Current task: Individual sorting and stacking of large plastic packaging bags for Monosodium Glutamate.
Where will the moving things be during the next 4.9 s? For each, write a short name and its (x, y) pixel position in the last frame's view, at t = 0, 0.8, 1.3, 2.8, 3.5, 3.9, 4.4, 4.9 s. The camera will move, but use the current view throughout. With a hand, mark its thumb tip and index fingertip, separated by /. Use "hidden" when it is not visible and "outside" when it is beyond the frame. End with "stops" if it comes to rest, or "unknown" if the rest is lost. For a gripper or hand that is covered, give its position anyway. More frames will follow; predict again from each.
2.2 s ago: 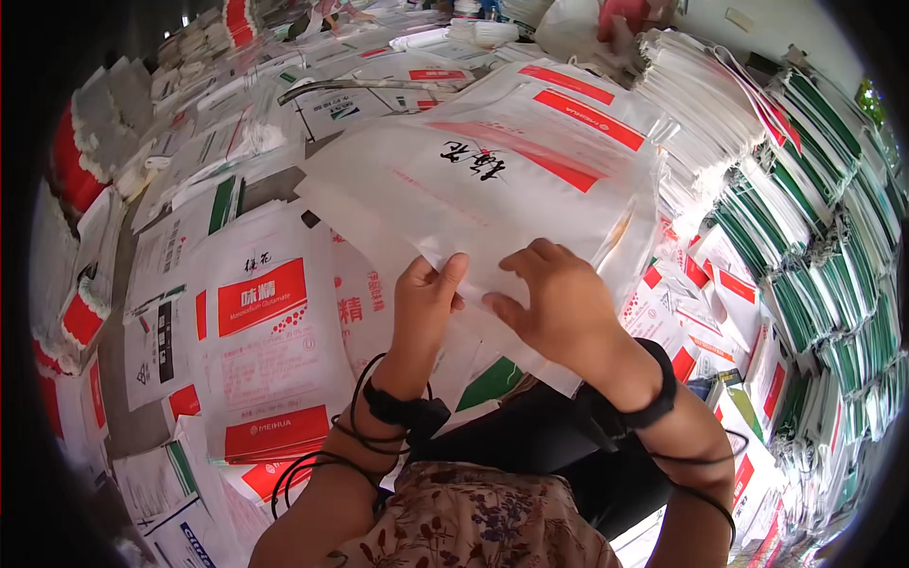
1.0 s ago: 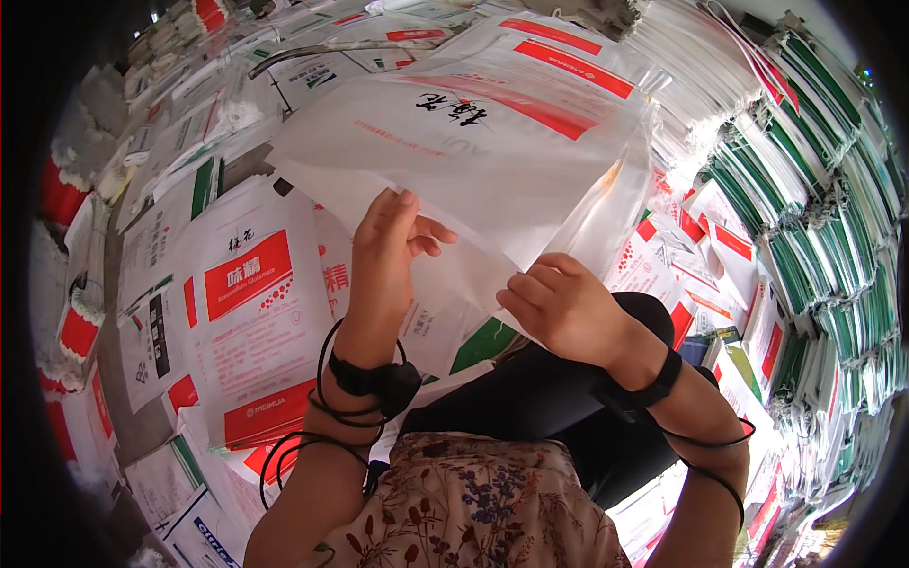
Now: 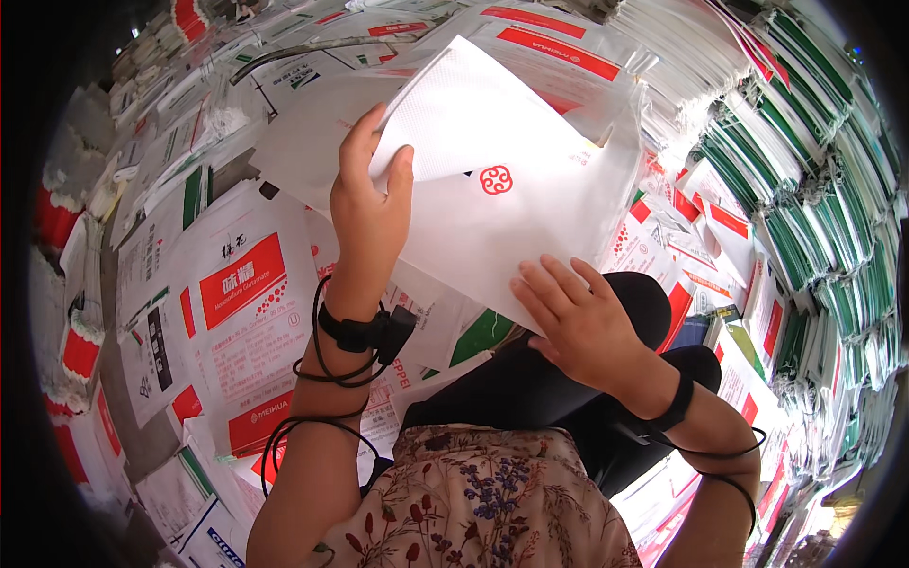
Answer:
white MSG bag with red front label: (476, 106) (474, 115) (476, 113) (499, 103) (519, 92) (576, 79) (573, 8) (525, 131)
left hand: (405, 148)/(390, 122) (464, 257)/(456, 240) (469, 268)/(460, 248) (477, 242)/(473, 233) (470, 227)/(474, 159) (423, 102)/(410, 97) outside (196, 193)/(205, 172)
right hand: (532, 340)/(530, 295) (568, 257)/(580, 251) (588, 285)/(587, 285) (594, 252)/(592, 232) (567, 246)/(579, 235) (608, 206)/(672, 163) (493, 204)/(495, 250) (719, 220)/(688, 202)

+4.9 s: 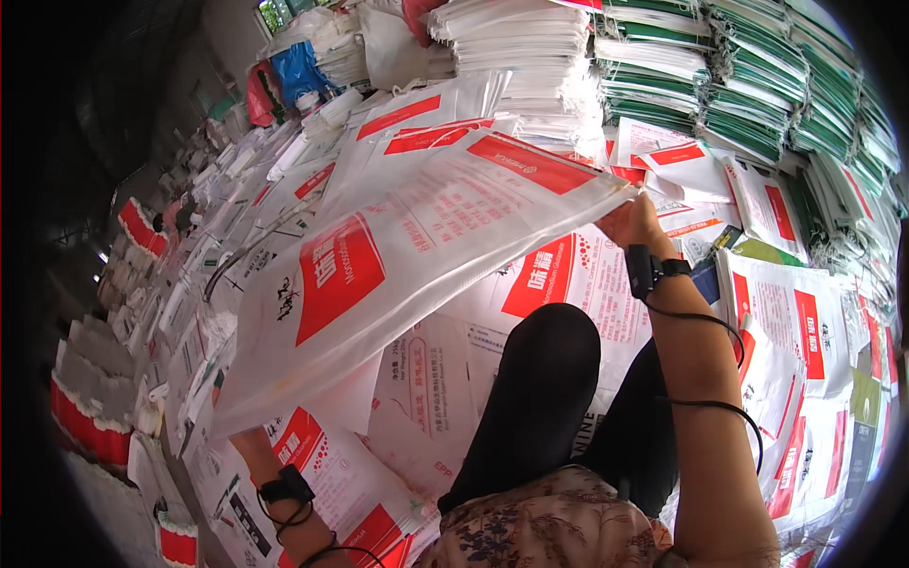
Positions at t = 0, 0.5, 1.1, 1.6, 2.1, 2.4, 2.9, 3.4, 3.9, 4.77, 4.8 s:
white MSG bag with red front label: (398, 248) (417, 253) (458, 268) (618, 124) (681, 202) (665, 208) (662, 234) (664, 257) (638, 252) (597, 282) (593, 284)
left hand: (217, 401)/(217, 383) (203, 396)/(215, 375) (212, 365)/(207, 348) (337, 191)/(326, 163) (522, 201)/(520, 198) (484, 248)/(482, 239) (473, 236)/(468, 230) (449, 241)/(441, 235) (486, 283)/(479, 278) (467, 281)/(456, 272) (463, 296)/(452, 288)
right hand: (632, 179)/(595, 186) (627, 226)/(609, 221) (607, 175)/(607, 168) (831, 234)/(832, 223) (808, 262)/(807, 256) (777, 320)/(779, 310) (761, 301)/(765, 293) (764, 322)/(764, 315) (740, 359)/(740, 356) (707, 308)/(706, 310) (706, 308)/(705, 310)

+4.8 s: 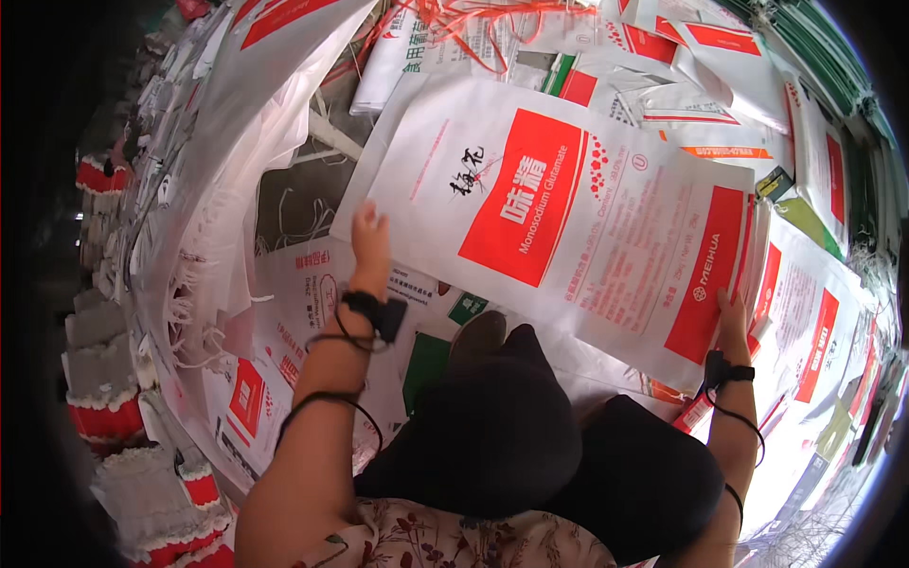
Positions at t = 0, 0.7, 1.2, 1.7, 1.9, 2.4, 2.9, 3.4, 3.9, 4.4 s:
white MSG bag with red front label: (568, 220) (553, 215) (532, 207) (548, 212) (546, 217) (554, 216) (516, 198) stops
white MSG bag with red front label: (264, 412) (264, 412) (264, 412) (264, 412) (264, 412) (264, 412) (264, 412) (264, 412) (264, 412) (268, 447)
left hand: (383, 215)/(370, 203) (483, 276)/(514, 294) (428, 273)/(428, 268) (415, 263)/(421, 265) (404, 262)/(410, 264) (408, 261)/(414, 263) (423, 297)/(431, 302) (384, 371)/(388, 360) (320, 446)/(319, 440) (362, 468)/(348, 459)
right hand: (722, 288)/(720, 284) (753, 316)/(745, 302) (697, 318)/(702, 294) (680, 327)/(679, 322) (671, 326)/(672, 322) (667, 336)/(669, 332) (689, 325)/(692, 319) (732, 293)/(721, 275) (721, 383)/(679, 380) unknown

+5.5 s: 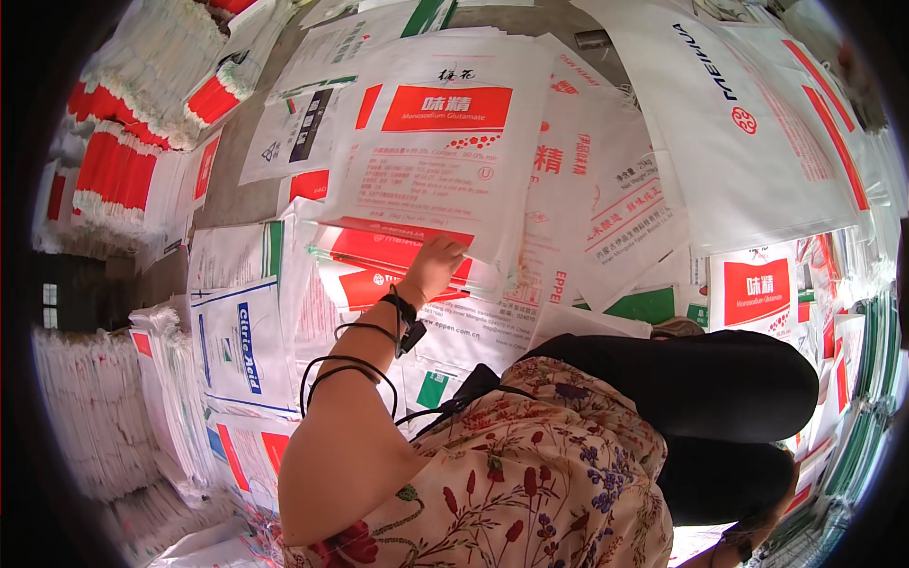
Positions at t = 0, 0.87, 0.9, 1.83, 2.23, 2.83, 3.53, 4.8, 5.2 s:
white MSG bag with red front label: (433, 156) (434, 156) (435, 156) (432, 157) (432, 156) (456, 153) (764, 249) (869, 450) (807, 434)
left hand: (455, 265)/(463, 257) (461, 286)/(467, 266) (461, 286)/(467, 266) (460, 285)/(467, 264) (464, 292)/(464, 281) (491, 259)/(512, 251) (826, 303)/(840, 298) (876, 331)/(877, 320) (829, 320)/(834, 310)

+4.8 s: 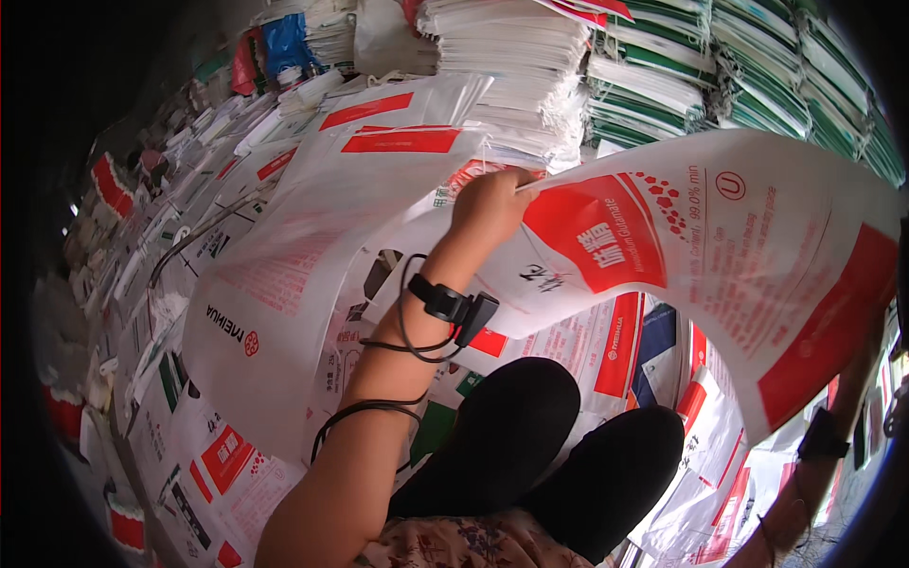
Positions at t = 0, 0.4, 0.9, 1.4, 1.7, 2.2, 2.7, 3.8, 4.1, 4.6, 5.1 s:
white MSG bag with red front label: (675, 234) (617, 318) (626, 281) (579, 317) (567, 328) (563, 313) (513, 303) (535, 320) (539, 324) (521, 303) (521, 303)
left hand: (533, 197)/(528, 188) (509, 260)/(506, 244) (526, 175)/(518, 160) (475, 334)/(472, 325) (483, 367)/(484, 374) (471, 335)/(476, 338) (424, 360)/(427, 362) (417, 355)/(421, 361) (415, 358)/(419, 362) (448, 364)/(449, 370) (361, 396)/(372, 393)
right hand: (867, 300)/(868, 287) (711, 389)/(710, 384) (708, 380)/(704, 376) (665, 372)/(660, 374) (650, 423)/(655, 414) (664, 402)/(662, 395) (613, 385)/(618, 387) (620, 416)/(613, 420) (613, 425)/(614, 426) (629, 415)/(630, 420) (541, 263)/(532, 251)

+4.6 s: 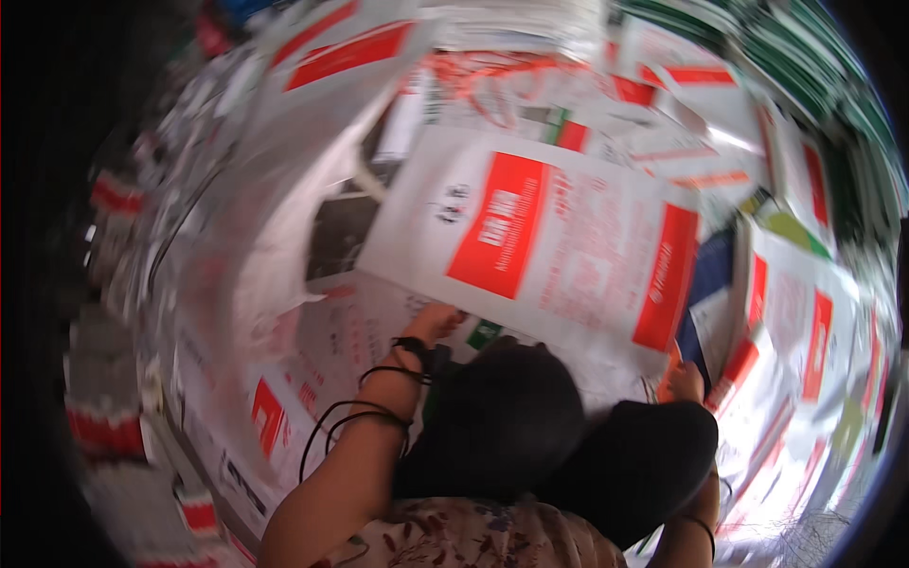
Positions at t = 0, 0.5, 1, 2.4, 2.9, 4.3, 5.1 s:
white MSG bag with Meihua logo on back: (227, 199) (227, 199) (255, 255) (227, 267) (242, 263) (244, 285) (278, 226)
left hand: (447, 313)/(449, 319) (345, 382)/(357, 373) (239, 452)/(245, 422) (208, 462)/(203, 442) (204, 453)/(208, 433) (246, 449)/(250, 426) (221, 426)/(231, 394)
right hand: (660, 361)/(662, 365) (498, 275)/(478, 253) (279, 462)/(268, 455) (310, 142)/(338, 155) (355, 137)/(365, 139) (257, 456)/(244, 446) (391, 289)/(385, 244)

